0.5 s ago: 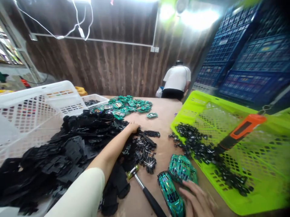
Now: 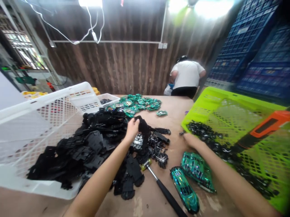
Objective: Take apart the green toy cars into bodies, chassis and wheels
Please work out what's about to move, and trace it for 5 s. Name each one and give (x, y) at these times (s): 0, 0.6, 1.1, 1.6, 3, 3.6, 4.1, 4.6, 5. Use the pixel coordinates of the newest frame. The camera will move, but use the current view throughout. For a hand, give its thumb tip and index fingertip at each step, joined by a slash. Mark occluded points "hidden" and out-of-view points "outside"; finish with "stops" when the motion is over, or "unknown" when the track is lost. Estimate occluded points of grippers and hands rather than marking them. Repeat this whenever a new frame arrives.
black car chassis: (144, 127) (138, 187) (146, 205) (146, 204) (145, 162) (143, 161) (143, 161) (143, 161) (138, 175)
green car body: (162, 113) (162, 113) (162, 113) (162, 113) (162, 113) (162, 113) (158, 114) (166, 131) (166, 202)
axle with two black wheels: hidden (158, 194) (152, 192) (154, 188) (139, 160) (135, 157) (136, 155) (136, 153) (132, 165)
axle with two black wheels: hidden hidden hidden hidden (155, 166) (149, 163) (148, 165) (147, 168) (142, 182)
left hand: (139, 120)/(142, 120) (144, 181)/(140, 178) (147, 203)/(149, 202) (153, 202)/(150, 204) (147, 160)/(142, 157) (143, 156)/(139, 154) unknown

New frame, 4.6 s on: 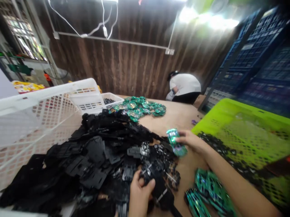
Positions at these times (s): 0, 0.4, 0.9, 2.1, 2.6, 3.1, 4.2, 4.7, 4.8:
small hammer with black handle: (174, 210) (174, 210) (174, 210) (174, 210) (174, 210) (174, 210) (174, 210) outside outside
black car chassis: (156, 184) (150, 203) outside hidden outside outside outside outside outside
green car body: (176, 142) outside outside hidden outside outside outside outside outside
axle with two black wheels: (147, 171) (142, 188) hidden hidden outside outside outside hidden hidden
axle with two black wheels: (162, 194) (156, 216) hidden hidden hidden outside hidden hidden hidden
left hand: (157, 179)/(147, 170) (151, 196)/(142, 181) outside unknown
right hand: (173, 140)/(173, 137) outside/(180, 212) outside/(183, 216) unknown

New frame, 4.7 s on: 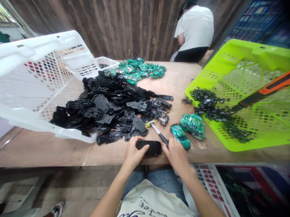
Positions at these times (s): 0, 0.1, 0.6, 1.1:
small hammer with black handle: (163, 138) (167, 141) (175, 158) (158, 135)
black car chassis: (149, 148) (150, 147) (150, 142) (159, 147)
green car body: (149, 151) (150, 150) (148, 138) (159, 142)
left hand: (146, 145)/(144, 141) (146, 144)/(146, 141) (149, 144)/(143, 132) (151, 146)/(159, 138)
right hand: (166, 143)/(168, 145) (171, 150)/(169, 151) (178, 169)/(175, 168) (158, 146)/(160, 135)

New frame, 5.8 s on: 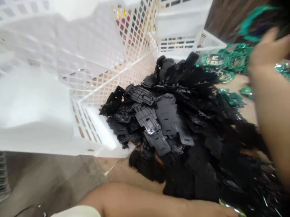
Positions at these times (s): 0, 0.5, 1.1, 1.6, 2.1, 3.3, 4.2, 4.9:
black car chassis: hidden hidden hidden (185, 192) outside outside outside outside

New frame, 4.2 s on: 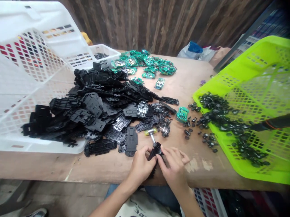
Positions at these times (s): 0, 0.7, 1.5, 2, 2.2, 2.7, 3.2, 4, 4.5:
black car chassis: (154, 157) (148, 154) (153, 145) (155, 143) (151, 139) (149, 143) (155, 148) (170, 161) (177, 171)
green car body: (183, 114) (183, 114) (183, 114) (183, 114) (183, 114) (186, 112) (183, 156) (178, 162) (186, 174)
axle with two black wheels: (158, 149) (153, 141) (145, 138) (146, 136) (143, 132) (142, 137) (151, 138) hidden hidden
axle with two black wheels: hidden hidden (161, 150) (161, 148) (159, 143) (155, 149) (158, 157) hidden hidden
left hand: (156, 157)/(155, 156) (153, 151)/(147, 148) (155, 142)/(148, 136) (155, 139)/(149, 135) (152, 136)/(146, 133) (149, 139)/(144, 135) (157, 145)/(151, 136) (172, 158)/(169, 147) (187, 177)/(179, 157)
right hand: (160, 155)/(159, 148) (164, 140)/(168, 129) (158, 157)/(165, 143) (158, 154)/(165, 140) (156, 153)/(161, 136) (187, 120)/(185, 119) (189, 163)/(185, 147) (172, 168)/(180, 156) (188, 168)/(184, 155)

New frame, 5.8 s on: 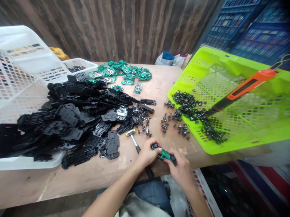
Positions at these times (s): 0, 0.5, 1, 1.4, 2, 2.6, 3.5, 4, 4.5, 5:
small hammer with black handle: (138, 149) (138, 149) (138, 149) (138, 149) (142, 156) (166, 165) (155, 153) stops
black car chassis: (163, 157) (165, 155) (165, 149) (165, 149) (125, 146) (137, 147) (142, 151) (146, 149) (148, 154) (149, 156)
green car body: (164, 154) (166, 152) (166, 145) (167, 146) (121, 150) (135, 151) (142, 148) (145, 146) (146, 151) (148, 153)
axle with two black wheels: (155, 146) (156, 148) hidden hidden hidden hidden (139, 140) (139, 144) (139, 148) (139, 152)
axle with two black wheels: (173, 159) (174, 159) hidden hidden hidden hidden (152, 155) (155, 156) (158, 157) (161, 158)
left hand: (161, 150)/(161, 148) (164, 160)/(164, 146) (166, 148)/(165, 145) (169, 151)/(165, 146) (123, 139)/(119, 141) (136, 141)/(133, 142) (145, 145)/(139, 136) (142, 150)/(145, 136) (143, 153)/(151, 145) (140, 153)/(145, 149)
right hand: (167, 157)/(166, 153) (173, 146)/(168, 146) (170, 148)/(167, 148) (174, 140)/(171, 144) (147, 160)/(147, 156) (170, 175)/(168, 178) (148, 154)/(147, 149) (152, 155)/(156, 141) (152, 153)/(148, 145) (163, 159)/(163, 148)

